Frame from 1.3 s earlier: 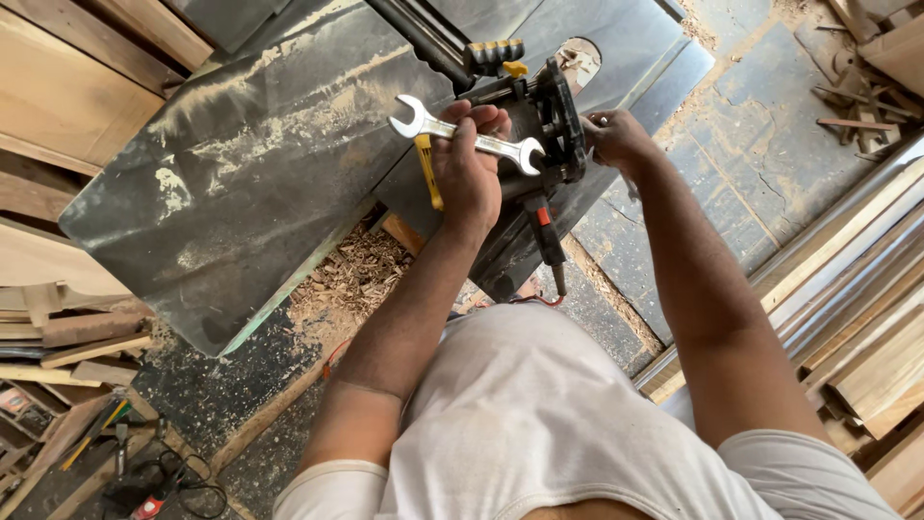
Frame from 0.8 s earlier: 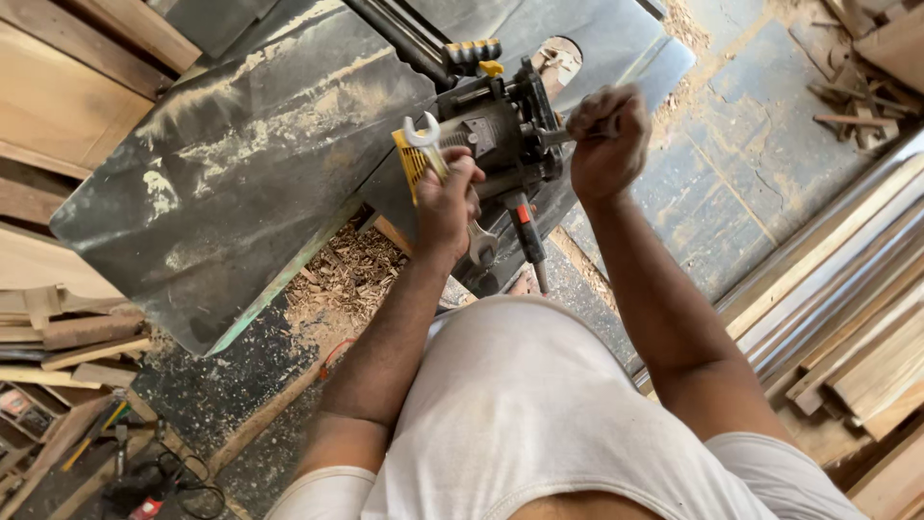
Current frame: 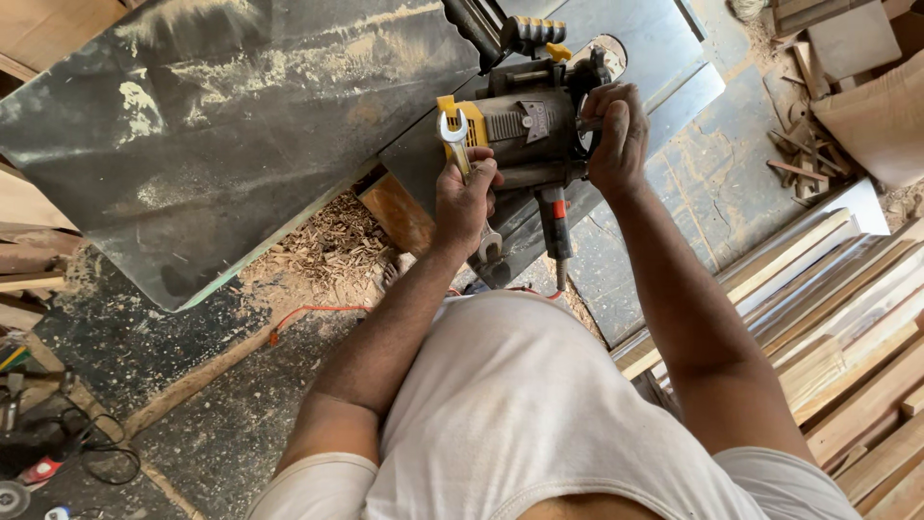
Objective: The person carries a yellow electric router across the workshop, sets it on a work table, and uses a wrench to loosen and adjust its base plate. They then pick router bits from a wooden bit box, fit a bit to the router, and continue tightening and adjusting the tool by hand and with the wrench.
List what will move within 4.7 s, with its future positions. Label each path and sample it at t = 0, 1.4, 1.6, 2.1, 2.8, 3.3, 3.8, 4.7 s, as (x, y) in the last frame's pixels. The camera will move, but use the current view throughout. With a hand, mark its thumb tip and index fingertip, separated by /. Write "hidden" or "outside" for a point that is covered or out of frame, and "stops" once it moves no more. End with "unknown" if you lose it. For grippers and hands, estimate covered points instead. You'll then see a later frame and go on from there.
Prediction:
large open-ended wrench: (471, 185) (458, 200) (452, 205) (443, 207) (454, 210) (448, 212) (458, 216) (579, 234)
smaller silver open-ended wrench: (592, 126) hidden (616, 137) (587, 131) (581, 140) (581, 146) (584, 157) (568, 267)
left hand: (491, 163)/(490, 155) (477, 177)/(475, 171) (475, 187)/(473, 181) (464, 189)/(462, 182) (469, 186)/(473, 186) (466, 191)/(468, 190) (461, 183)/(480, 192) (585, 223)/(597, 210)
right hand: (635, 105)/(611, 114) (620, 93)/(620, 81) (629, 143)/(627, 125) (641, 146)/(626, 164) (602, 162)/(597, 165) (598, 172)/(596, 171) (580, 192)/(598, 168) (600, 277)/(619, 250)

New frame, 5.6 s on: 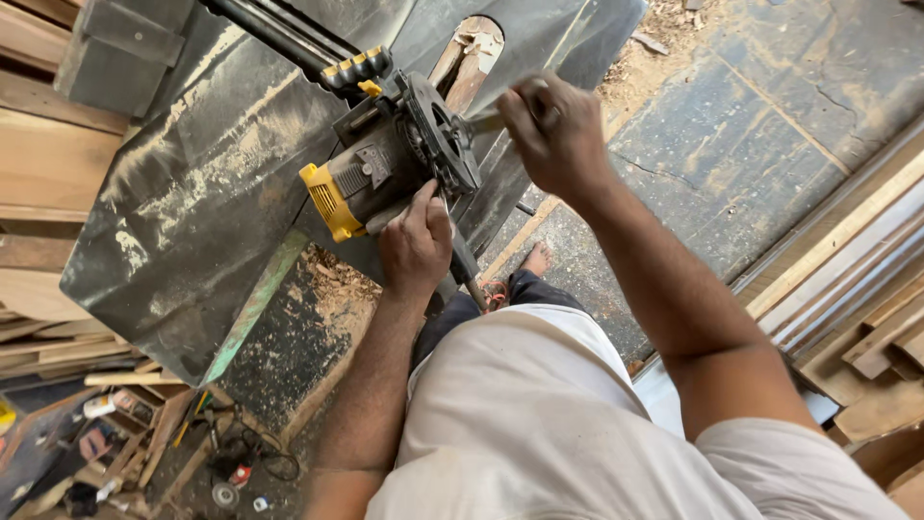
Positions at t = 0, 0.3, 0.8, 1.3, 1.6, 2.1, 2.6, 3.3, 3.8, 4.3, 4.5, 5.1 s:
large open-ended wrench: (498, 117) (464, 83) (459, 91) (466, 96) (471, 149) (471, 164) (508, 139) (489, 160) (478, 174) (481, 180) (482, 182) hidden
smaller silver open-ended wrench: (437, 195) (438, 192) (446, 176) (452, 171) (456, 182) hidden hidden hidden hidden hidden hidden hidden
left hand: (434, 199)/(432, 179) (434, 199)/(435, 185) (448, 193)/(447, 180) (452, 190)/(450, 177) (466, 200)/(450, 177) (501, 173)/(483, 132) (509, 155)/(502, 121) (480, 162)/(482, 148) (465, 170)/(470, 156) (435, 163)/(439, 169) (470, 182)/(471, 169) (487, 174)/(485, 159)
right hand: (500, 95)/(507, 115) (455, 59)/(471, 78) (453, 84)/(458, 89) (456, 95)/(455, 94) (456, 131)/(465, 132) (472, 139)/(457, 106) (453, 100)/(460, 144) (424, 189)/(438, 194) (391, 162)/(395, 164) (413, 252)/(415, 243) (402, 169)/(383, 168) (446, 284)/(465, 272)

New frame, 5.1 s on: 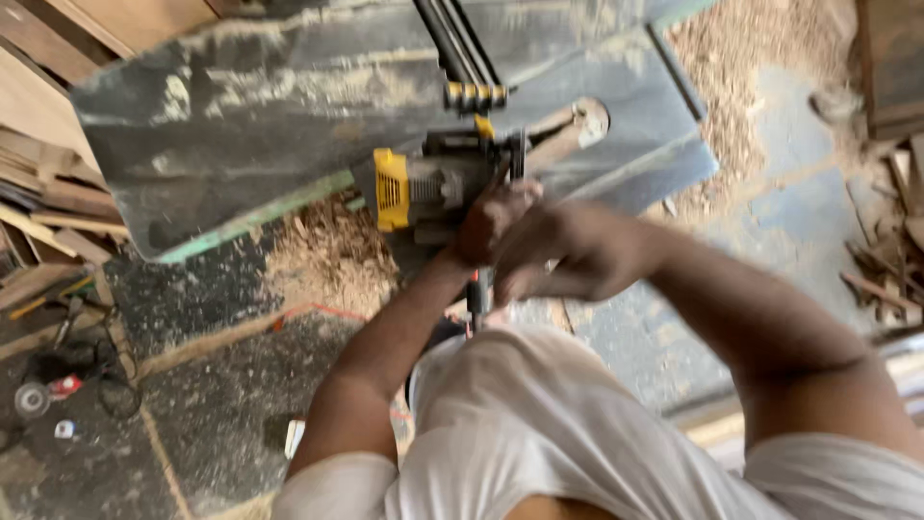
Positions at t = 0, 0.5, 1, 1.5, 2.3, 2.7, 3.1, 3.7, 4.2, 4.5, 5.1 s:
large open-ended wrench: hidden hidden (537, 254) hidden hidden hidden (550, 277) (604, 174) (603, 162) stops
smaller silver open-ended wrench: hidden hidden hidden (503, 202) (485, 189) (485, 190) (519, 179) (506, 235) (500, 238) (498, 237) (510, 239)
left hand: (539, 232)/(542, 220) (549, 230)/(546, 222) (564, 231)/(555, 231) (547, 268)/(552, 245) (545, 289)/(551, 272) (532, 297)/(542, 280) (505, 274)/(514, 260) (484, 245)/(473, 228) (480, 232)/(478, 230) (486, 228)/(483, 226) (490, 240)/(481, 230)
right hand: (512, 300)/(522, 299) (530, 238)/(543, 202) (550, 286)/(555, 260) (547, 280)/(557, 256) (569, 301)/(570, 270) (567, 300)/(558, 288) (555, 293)/(554, 271) (542, 183)/(550, 159) (486, 188)/(497, 189) (514, 185)/(512, 175) (544, 208)/(544, 210)

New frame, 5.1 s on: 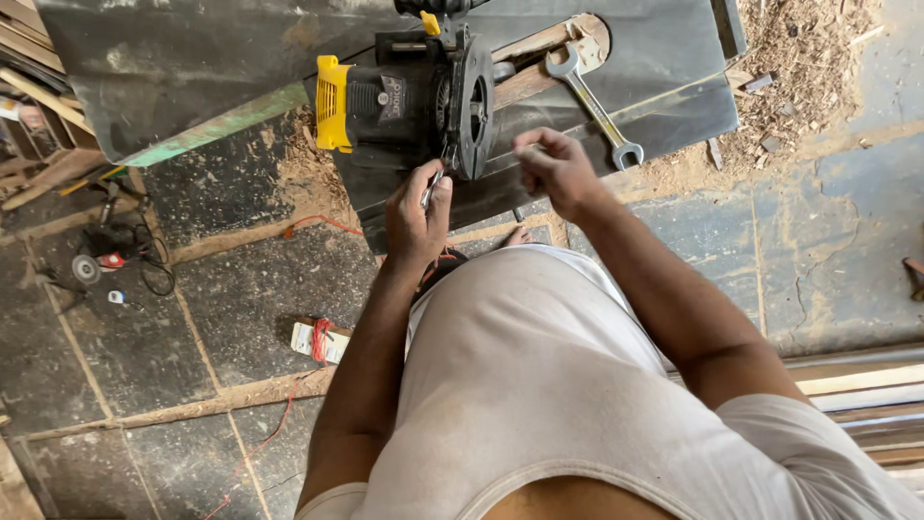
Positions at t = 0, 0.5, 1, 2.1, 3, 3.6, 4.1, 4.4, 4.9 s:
yellow and black electric router: (404, 105) (404, 105) (405, 97) (341, 35) (330, 33) (285, 71) (294, 69) outside outside
smaller silver open-ended wrench: (432, 185) (383, 168) (576, 156) (669, 50) (640, 49) stops
left hand: (444, 179)/(440, 166) (387, 210)/(396, 202) (465, 202)/(412, 169) (379, 177)/(402, 145) (379, 169)/(417, 148) (320, 248)/(342, 223) (323, 197)/(345, 170) (393, 124)/(394, 115) (412, 57)/(374, 32)
right hand: (527, 146)/(527, 149) (505, 196)/(502, 190) (582, 146)/(575, 179) (666, 33)/(692, 44) (620, 139)/(619, 139) (616, 98)/(611, 105) (489, 176)/(485, 173) (478, 155)/(480, 154) (484, 159)/(484, 154)

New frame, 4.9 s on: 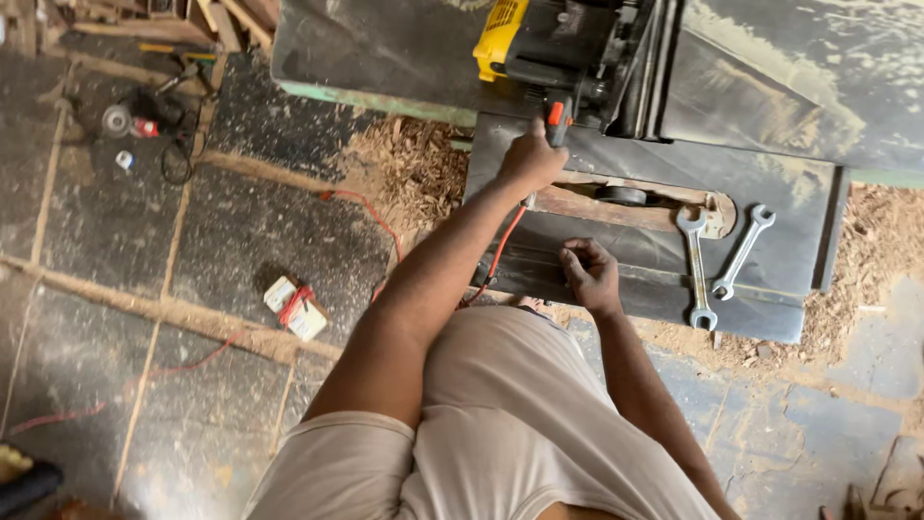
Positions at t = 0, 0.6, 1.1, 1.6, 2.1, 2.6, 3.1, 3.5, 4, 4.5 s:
yellow and black electric router: (560, 51) (550, 87) hidden hidden hidden hidden hidden hidden hidden hidden
left hand: (564, 149)/(542, 112) (273, 343)/(267, 335) (370, 453)/(359, 449) (291, 438)/(290, 432) (252, 372)/(247, 379) (177, 242)/(174, 242) (78, 119)/(77, 119) (102, 160)/(104, 167) (79, 208)/(89, 222) outside
right hand: (566, 252)/(567, 248) (589, 244)/(584, 244) (535, 264)/(540, 260) (360, 278)/(369, 277) (284, 183)/(289, 179) (322, 164)/(332, 164) (294, 105)/(308, 111) (259, 13)/(271, 14) outside outside

